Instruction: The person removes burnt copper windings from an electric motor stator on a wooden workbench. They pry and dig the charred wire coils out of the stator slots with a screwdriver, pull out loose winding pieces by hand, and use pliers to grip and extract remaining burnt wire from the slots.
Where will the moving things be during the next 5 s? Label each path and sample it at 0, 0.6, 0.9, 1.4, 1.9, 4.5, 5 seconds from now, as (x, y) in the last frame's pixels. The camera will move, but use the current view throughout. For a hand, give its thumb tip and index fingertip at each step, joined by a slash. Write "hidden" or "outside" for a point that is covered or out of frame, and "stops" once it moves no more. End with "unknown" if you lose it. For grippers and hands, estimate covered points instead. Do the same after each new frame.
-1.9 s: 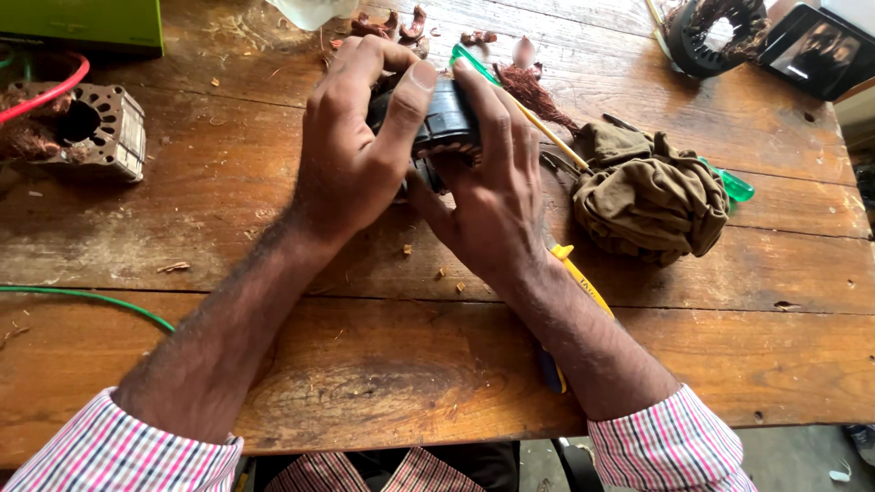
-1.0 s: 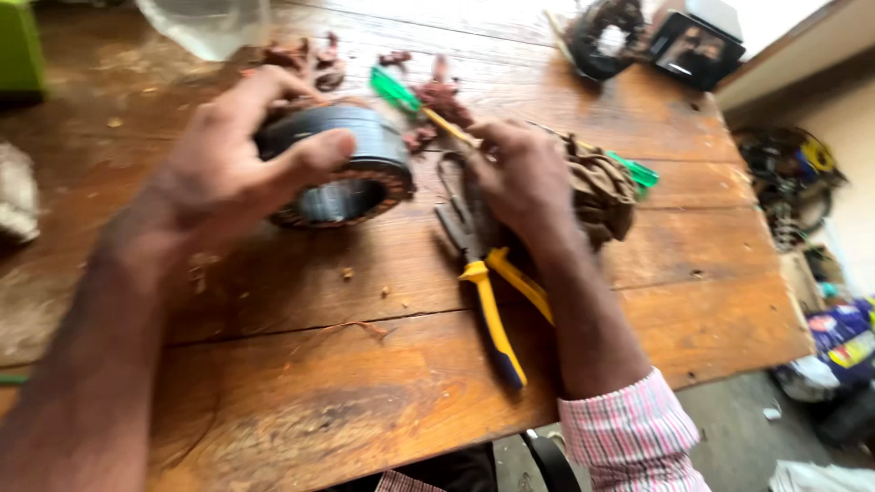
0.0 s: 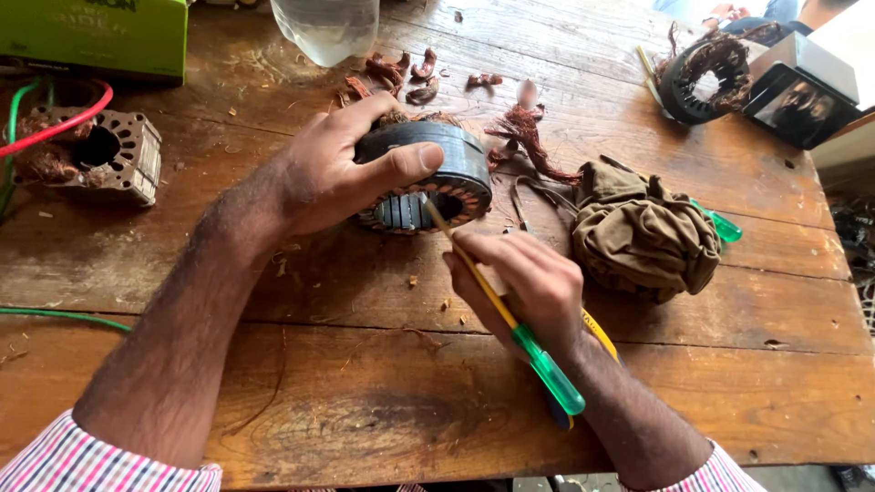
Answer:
dark round motor stator with copper windings: (424, 171) (424, 174) (424, 172) (420, 174) (424, 173) (431, 169) (442, 176)
long screwdriver with green handle and yellow shaft: (503, 312) (527, 250) (532, 241) (596, 211) (569, 203) (569, 203) (570, 178)
crumpled olive-brown cloth: (645, 232) (645, 232) (645, 232) (645, 232) (630, 233) (669, 276) (669, 276)
left hand: (427, 162)/(404, 149) (435, 161)/(410, 141) (433, 161)/(411, 141) (426, 155)/(410, 144) (427, 149)/(404, 148) (431, 150)/(417, 142) (460, 150)/(435, 108)
right hand: (450, 265)/(456, 247) (472, 227)/(451, 212) (489, 222)/(465, 216) (610, 178)/(614, 159) (639, 225)/(648, 222) unknown

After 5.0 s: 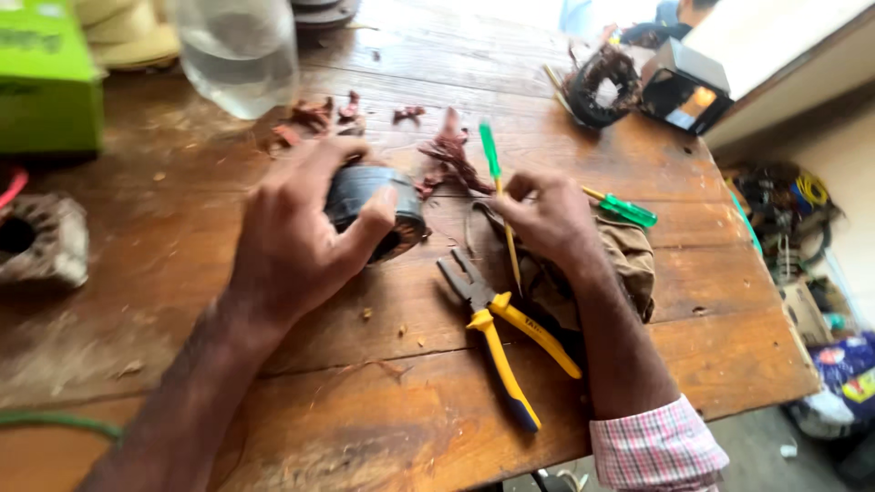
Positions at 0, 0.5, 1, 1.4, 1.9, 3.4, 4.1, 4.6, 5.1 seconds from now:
dark round motor stator with copper windings: (373, 212) (346, 196) (350, 192) (349, 188) (351, 189) (354, 194) (357, 194) (355, 193) (348, 196)
long screwdriver with green handle and yellow shaft: (500, 191) (533, 245) (474, 264) (468, 261) (469, 291) (455, 335) (444, 339) (453, 326) (448, 326)
left hand: (384, 187)/(357, 149) (343, 157)/(316, 144) (346, 148)/(327, 138) (363, 211)/(334, 117) (366, 250)/(360, 175) (354, 258)/(367, 183) (356, 255)/(365, 185) (354, 252)/(363, 183) (353, 253)/(357, 185)
right hand: (500, 197)/(508, 200) (499, 232)/(504, 234) (452, 253)/(449, 247) (451, 248)/(446, 229) (443, 273)/(441, 267) (411, 300)/(388, 285) (399, 315)/(382, 289) (405, 289)/(386, 274) (411, 289)/(391, 272)

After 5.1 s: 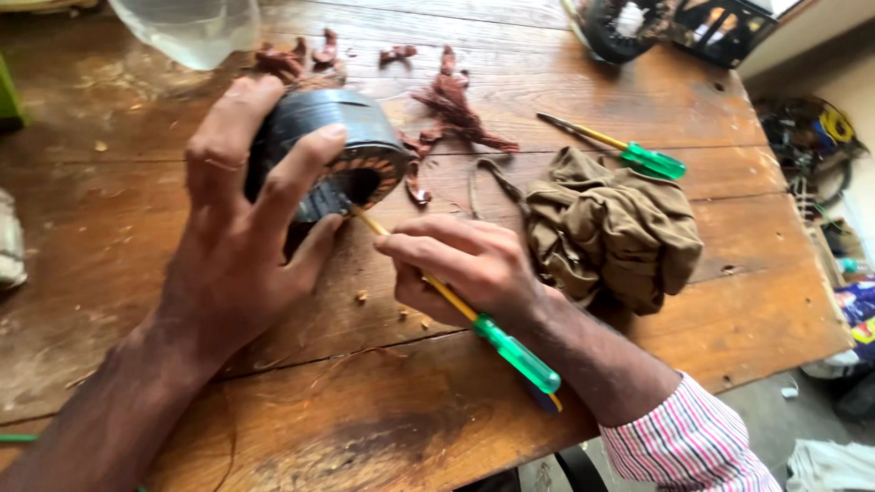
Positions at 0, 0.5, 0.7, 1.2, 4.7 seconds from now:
dark round motor stator with copper windings: (328, 154) (328, 154) (333, 151) (336, 149) (340, 141)
long screwdriver with green handle and yellow shaft: (454, 299) (482, 287) (547, 225) (530, 224) hidden
left hand: (341, 222)/(336, 140) (333, 211)/(335, 137) (344, 195)/(342, 125) (381, 225)/(370, 214) (343, 207)/(352, 178)
right hand: (410, 260)/(386, 243) (418, 238)/(415, 231) (508, 172)/(473, 199) (507, 177)/(470, 211) unknown

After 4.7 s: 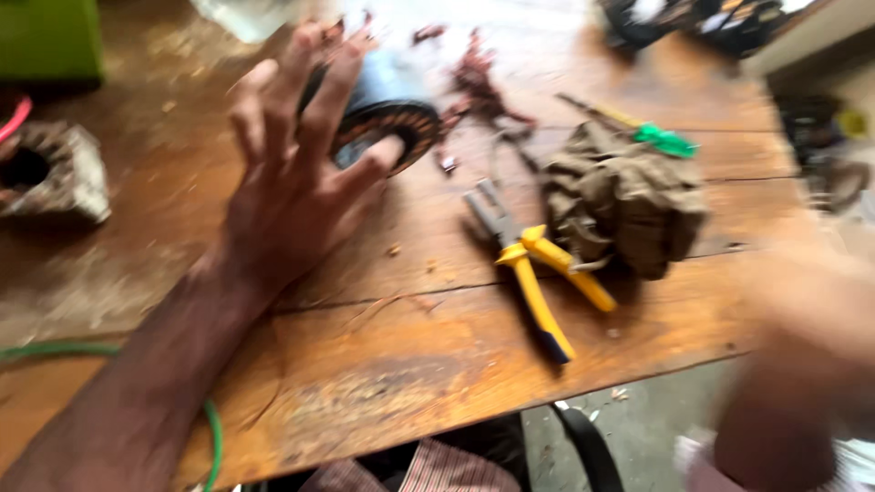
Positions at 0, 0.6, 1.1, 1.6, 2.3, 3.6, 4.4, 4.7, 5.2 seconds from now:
dark round motor stator with copper windings: (376, 112) (361, 121) (358, 118) (353, 119) (356, 114) (373, 112) stops
long screwdriver with green handle and yellow shaft: hidden (476, 163) (470, 163) (468, 163) (470, 169) (480, 199) (490, 220) (489, 224) (484, 236)
left hand: (375, 175)/(387, 145) (368, 182)/(364, 165) (367, 184)/(348, 160) (361, 176)/(345, 158) (367, 140)/(355, 120) (358, 144)/(354, 131) (362, 177)/(374, 141) (364, 194)/(370, 149) (366, 185)/(369, 139)

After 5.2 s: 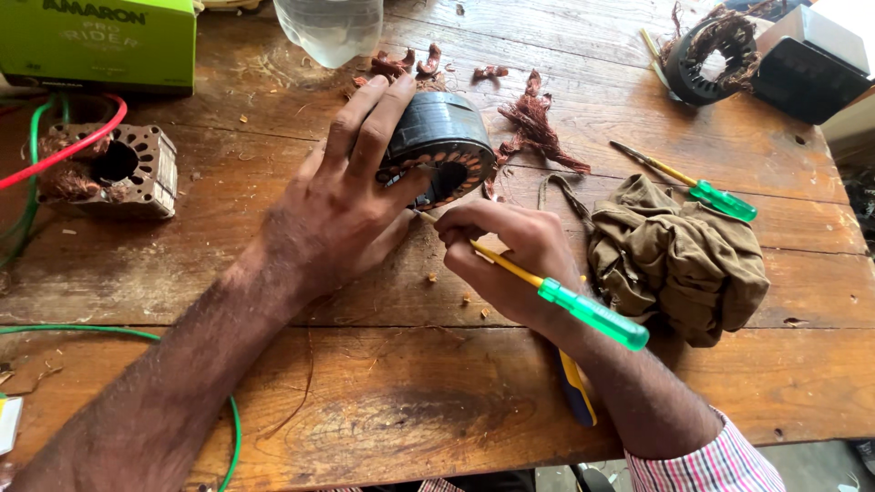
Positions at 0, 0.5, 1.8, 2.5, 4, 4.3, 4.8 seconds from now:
long screwdriver with green handle and yellow shaft: (529, 277) (505, 308) (519, 291) (528, 295) (502, 289) (504, 293) (493, 290)
left hand: (417, 211)/(427, 169) (418, 211)/(407, 170) (422, 216)/(405, 186) (427, 205)/(415, 167) (430, 183)/(418, 166) (420, 167)/(406, 141) (429, 186)/(410, 145)
right hand: (453, 242)/(442, 224) (441, 262)/(428, 240) (449, 250)/(438, 230) (474, 232)/(468, 207) (457, 241)/(446, 213) (455, 242)/(447, 212) (449, 241)/(444, 219)

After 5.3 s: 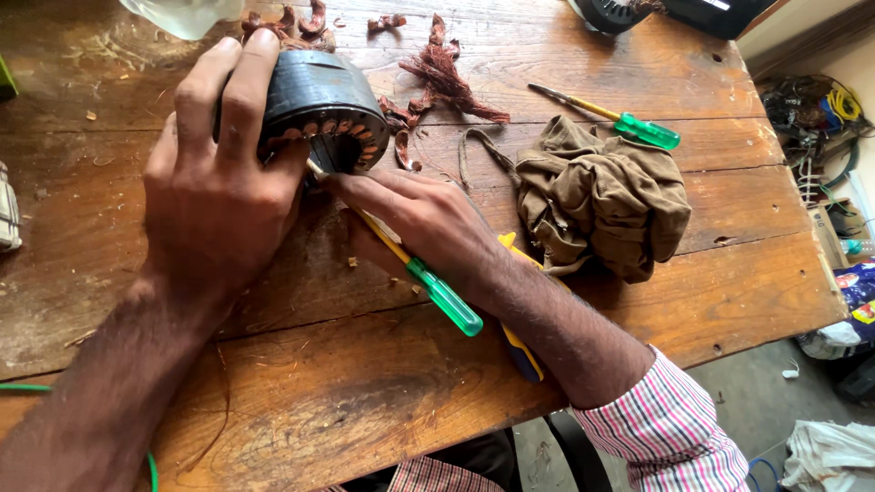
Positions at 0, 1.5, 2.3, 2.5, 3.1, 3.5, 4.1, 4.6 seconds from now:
long screwdriver with green handle and yellow shaft: (396, 250) (393, 253) (388, 264) (398, 260) (450, 257) (431, 251) (457, 216) (454, 256)
left hand: (306, 133)/(281, 118) (333, 201)/(303, 130) (344, 195)/(309, 116) (339, 193)/(302, 115) (328, 196)/(294, 141) (329, 184)/(296, 139) (333, 189)/(328, 153) (333, 200)/(314, 156)
right hand: (357, 237)/(330, 186) (356, 239)/(326, 200) (355, 226)/(323, 199) (357, 225)/(335, 196) (395, 220)/(376, 211) (379, 217)/(356, 199) (401, 185)/(366, 177) (392, 224)/(377, 221)

